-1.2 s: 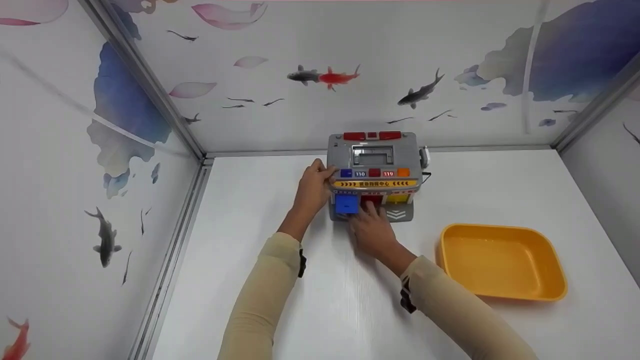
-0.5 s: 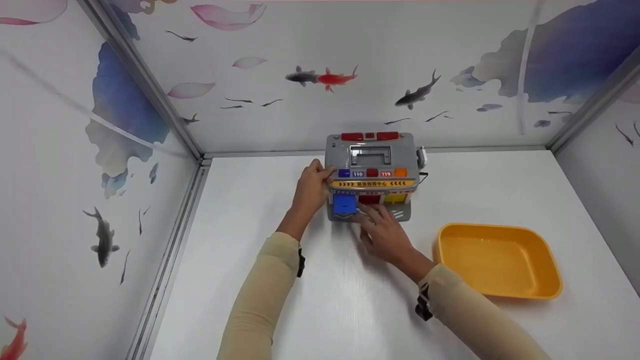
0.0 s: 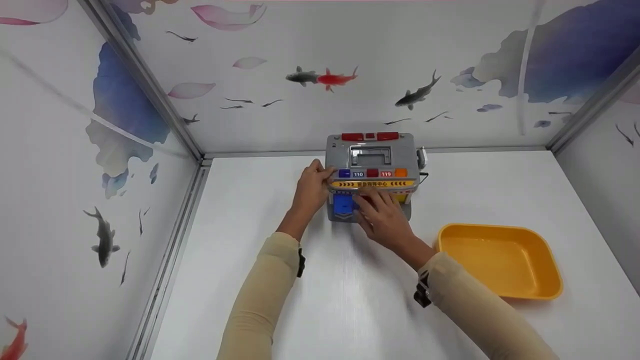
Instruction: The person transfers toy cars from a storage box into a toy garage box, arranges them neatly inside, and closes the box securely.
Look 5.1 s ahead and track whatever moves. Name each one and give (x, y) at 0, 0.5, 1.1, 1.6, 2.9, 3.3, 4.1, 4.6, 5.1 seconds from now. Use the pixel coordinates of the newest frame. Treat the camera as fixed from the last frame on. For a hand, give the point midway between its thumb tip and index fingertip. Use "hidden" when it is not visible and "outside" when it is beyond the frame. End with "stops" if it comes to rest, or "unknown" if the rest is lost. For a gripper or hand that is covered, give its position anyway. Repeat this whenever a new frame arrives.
right hand: (358, 206) (352, 193) (353, 187) (355, 188) (355, 186) stops

